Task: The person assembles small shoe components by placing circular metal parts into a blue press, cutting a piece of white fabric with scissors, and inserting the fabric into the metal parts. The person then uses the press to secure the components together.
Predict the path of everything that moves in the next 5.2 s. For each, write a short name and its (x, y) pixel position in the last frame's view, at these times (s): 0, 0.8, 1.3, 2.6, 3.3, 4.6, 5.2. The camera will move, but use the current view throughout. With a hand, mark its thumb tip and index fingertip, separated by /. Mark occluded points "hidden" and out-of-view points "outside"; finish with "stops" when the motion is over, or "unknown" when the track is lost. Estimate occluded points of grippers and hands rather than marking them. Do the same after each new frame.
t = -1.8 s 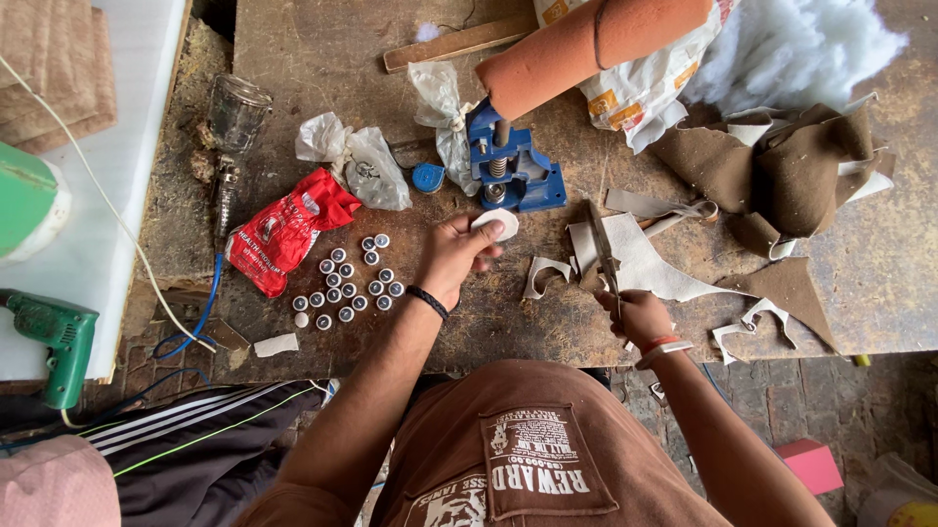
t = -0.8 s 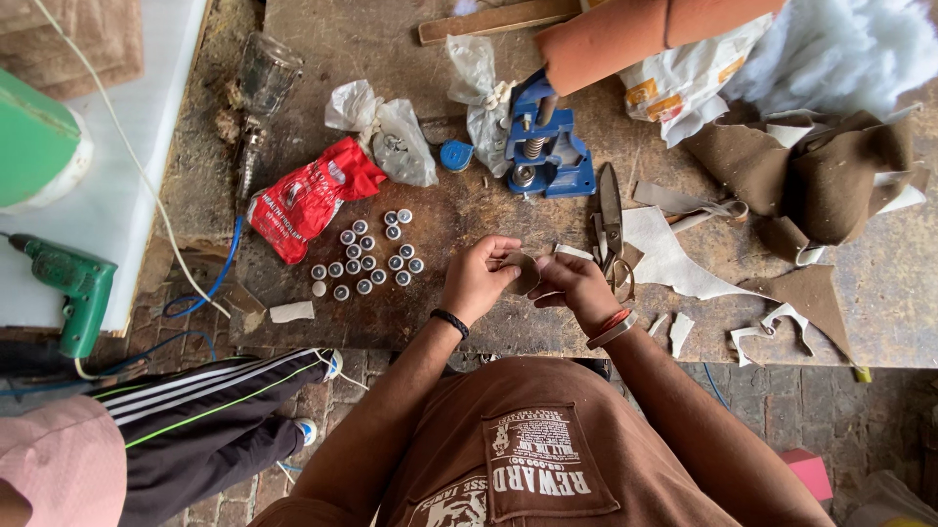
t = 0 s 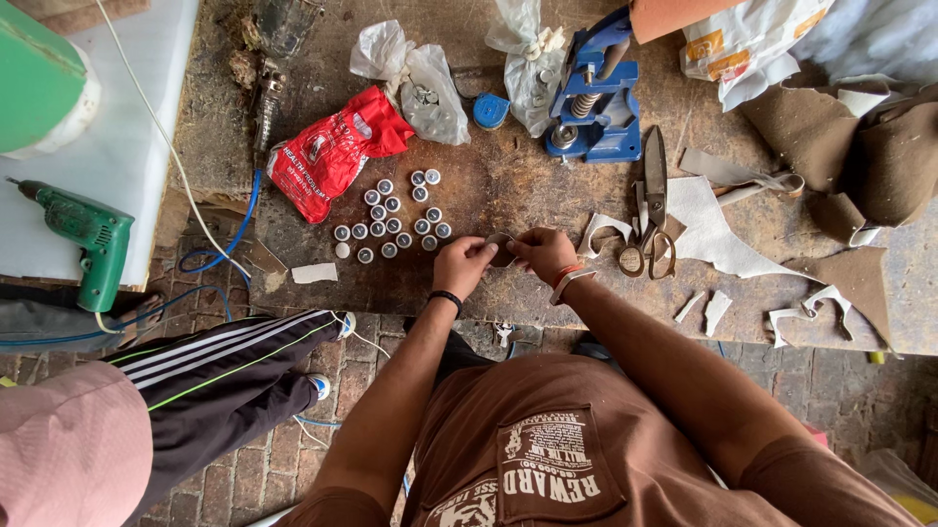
round fabric button cover: (501, 250) (516, 236) stops
left hand: (494, 247)/(485, 244) (501, 196)/(496, 189) (541, 101)/(542, 101) (405, 137)/(407, 133) (543, 89)/(547, 84) (483, 238)/(479, 230) (506, 247)/(507, 239)
right hand: (513, 245)/(515, 245) (549, 237)/(545, 244) (538, 252)/(542, 254) (527, 252)/(538, 249) (531, 247)/(545, 252) (559, 174)/(573, 135) (526, 244)/(532, 244)

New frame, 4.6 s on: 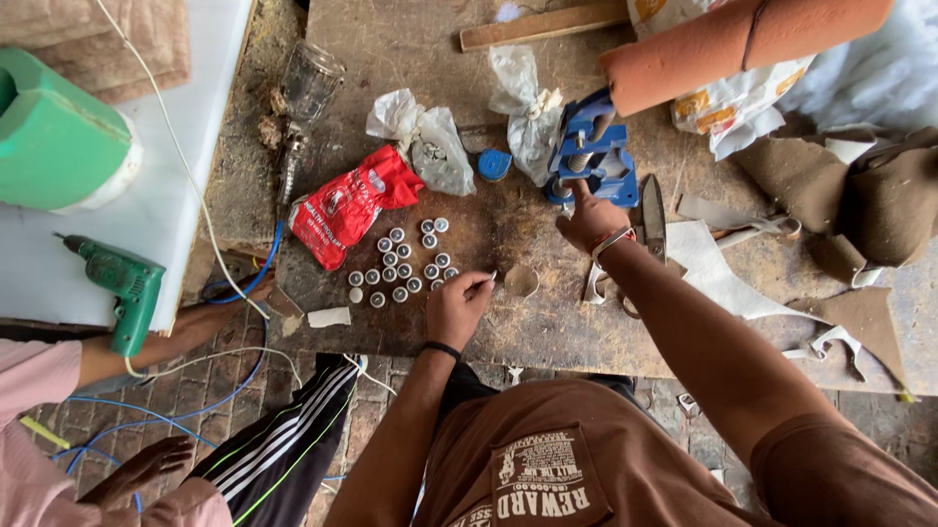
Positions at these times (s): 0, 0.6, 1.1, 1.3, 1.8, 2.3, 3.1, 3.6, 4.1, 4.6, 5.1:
left hand: (490, 283)/(486, 276) (513, 291)/(514, 283) (519, 284)/(512, 273) (519, 285)/(510, 274) (518, 284)/(511, 276) (518, 287)/(509, 276) (517, 292)/(516, 288) (516, 292)/(517, 286) (520, 289)/(523, 279) stops
right hand: (561, 221)/(574, 184) (532, 287)/(539, 286) (531, 286)/(536, 287) (530, 286)/(536, 285) (533, 284)/(537, 286) (531, 290)/(535, 291) (528, 297)/(535, 298) (528, 297)/(537, 298) (529, 296)/(537, 297) (526, 299)/(535, 301) (535, 299)/(530, 286)

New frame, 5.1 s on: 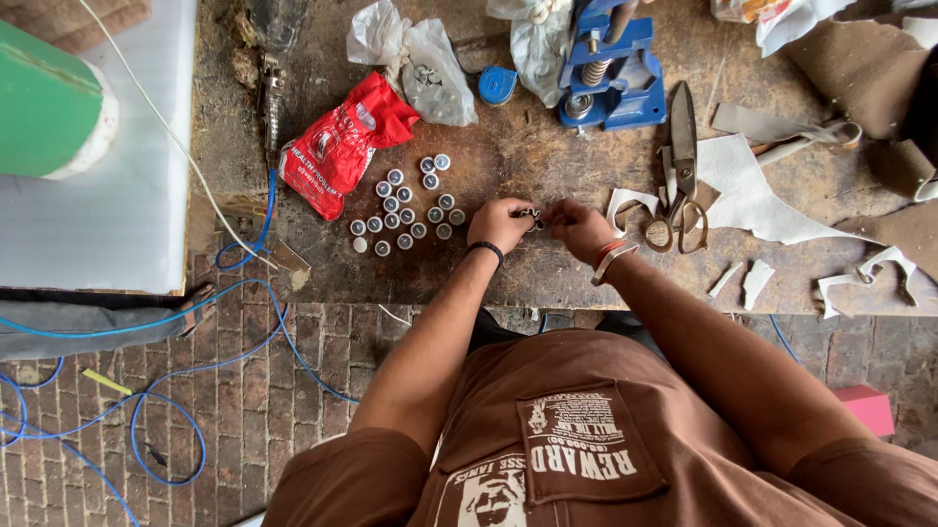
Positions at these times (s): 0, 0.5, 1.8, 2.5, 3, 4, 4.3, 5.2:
round fabric button cover: (531, 218) (532, 240) (547, 227) (600, 193) (610, 167) (605, 175) (614, 175) (607, 189)
metal die cup: hidden hidden (545, 230) (599, 196) (609, 173) (604, 181) (614, 178) (605, 194)
round metal die cap: hidden hidden (547, 224) (600, 189) (612, 164) (607, 174) (617, 172) (609, 187)
left hand: (531, 219)/(533, 208) (528, 239)/(530, 231) (559, 245)/(551, 210) (589, 196)/(580, 178) (603, 179)/(595, 162) (606, 184)/(588, 166) (602, 193)/(602, 173) (604, 196)/(590, 181)
right hand: (551, 230)/(545, 216) (538, 238)/(540, 230) (562, 222)/(561, 216) (612, 225)/(602, 178) (614, 177)/(612, 150) (624, 196)/(610, 160) (617, 184)/(619, 157) (615, 209)/(605, 180)

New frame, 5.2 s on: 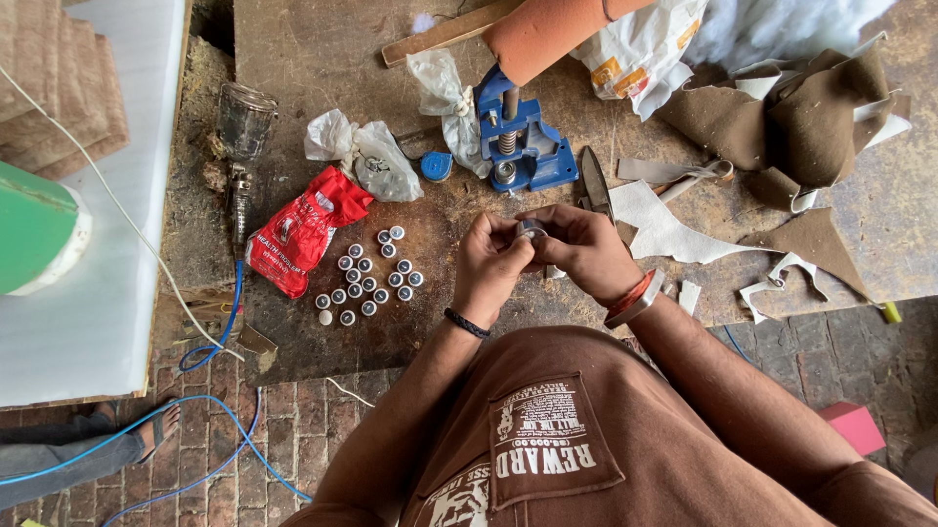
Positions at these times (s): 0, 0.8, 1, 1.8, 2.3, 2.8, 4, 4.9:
metal die cup: (529, 236) (509, 211) (506, 211) hidden hidden hidden hidden (492, 227)
round metal die cap: (531, 230) (521, 215) (509, 211) hidden hidden hidden hidden (492, 226)
left hand: (529, 238)/(516, 228) (506, 221)/(510, 212) (494, 217)/(507, 207) (518, 185)/(502, 164) (511, 188)/(497, 166) (509, 189)/(498, 165) (505, 187)/(489, 173) (473, 228)/(499, 225)
right hand: (537, 245)/(526, 224) (527, 211)/(520, 197) (537, 204)/(532, 196) outside (594, 49)/(590, 72) (578, 78)/(585, 83) (599, 57)/(594, 76) (504, 246)/(496, 214)

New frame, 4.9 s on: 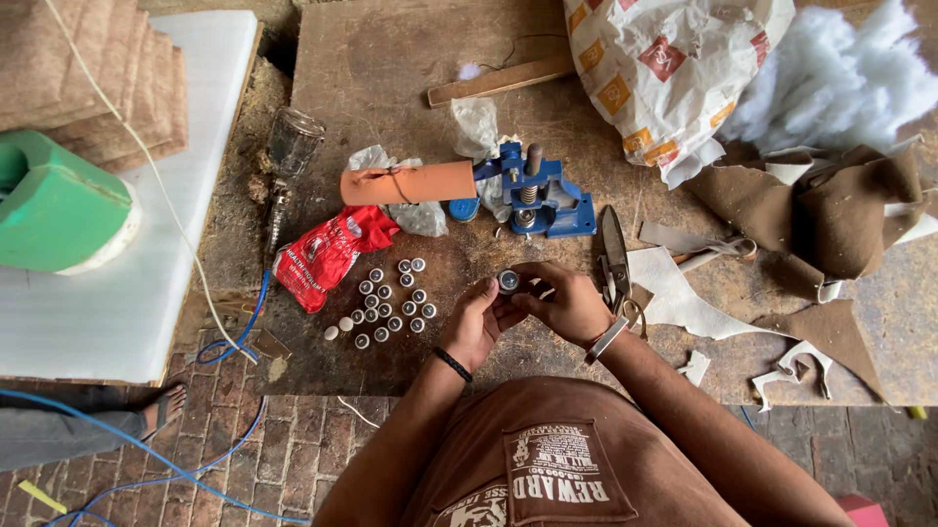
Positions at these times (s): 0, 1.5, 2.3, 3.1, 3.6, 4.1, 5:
blue hand press with orange handle: (544, 198) (544, 198) (544, 198) (544, 198) (535, 207) (541, 190) (551, 242)
metal die cup: (507, 284) (471, 308) stops
left hand: (489, 279)/(515, 278) (474, 304)/(470, 290) (435, 312)/(430, 297) (421, 298)/(425, 279) (427, 193)/(418, 176) (466, 106)/(433, 70) (563, 94)/(551, 66)
right hand: (517, 302)/(514, 269) (525, 287)/(528, 283) (502, 310)/(496, 315) (491, 383)/(490, 392) (548, 346)/(546, 353) (526, 174)/(531, 155) (565, 180)/(566, 180)

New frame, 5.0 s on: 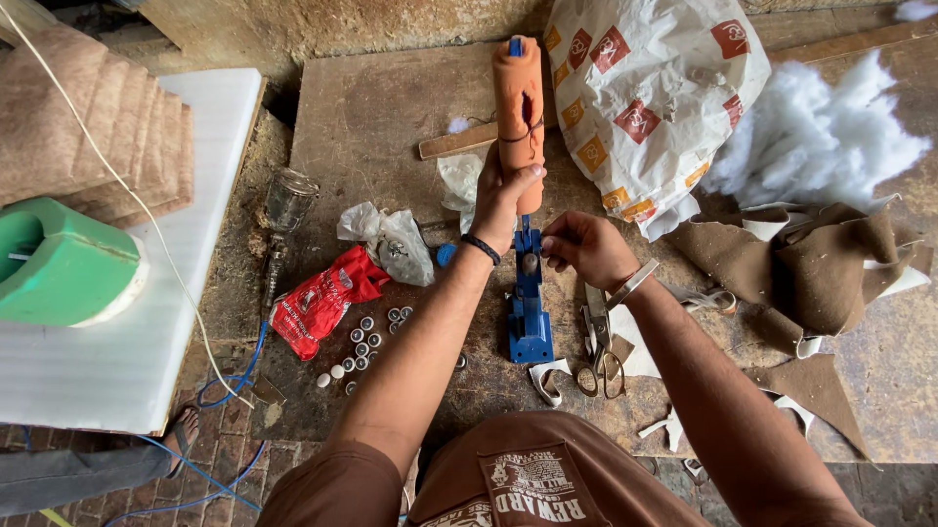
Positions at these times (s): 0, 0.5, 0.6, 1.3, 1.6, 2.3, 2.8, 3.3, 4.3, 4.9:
left hand: (536, 167)/(526, 137) (527, 180)/(530, 192) (523, 180)/(527, 199) (495, 229)/(512, 268) (496, 232)/(508, 241) (485, 235)/(509, 269) (480, 235)/(501, 257) (507, 229)/(514, 256) (508, 135)/(523, 124) (521, 126)/(546, 126)
right hand: (542, 242)/(544, 241) (551, 236)/(547, 247) (552, 236)/(547, 247) (551, 247)/(549, 242) (548, 243)/(549, 244) (551, 241)/(549, 238) (552, 242)/(553, 238) (552, 243)/(551, 239) (552, 246)/(551, 244) (562, 243)/(560, 237)

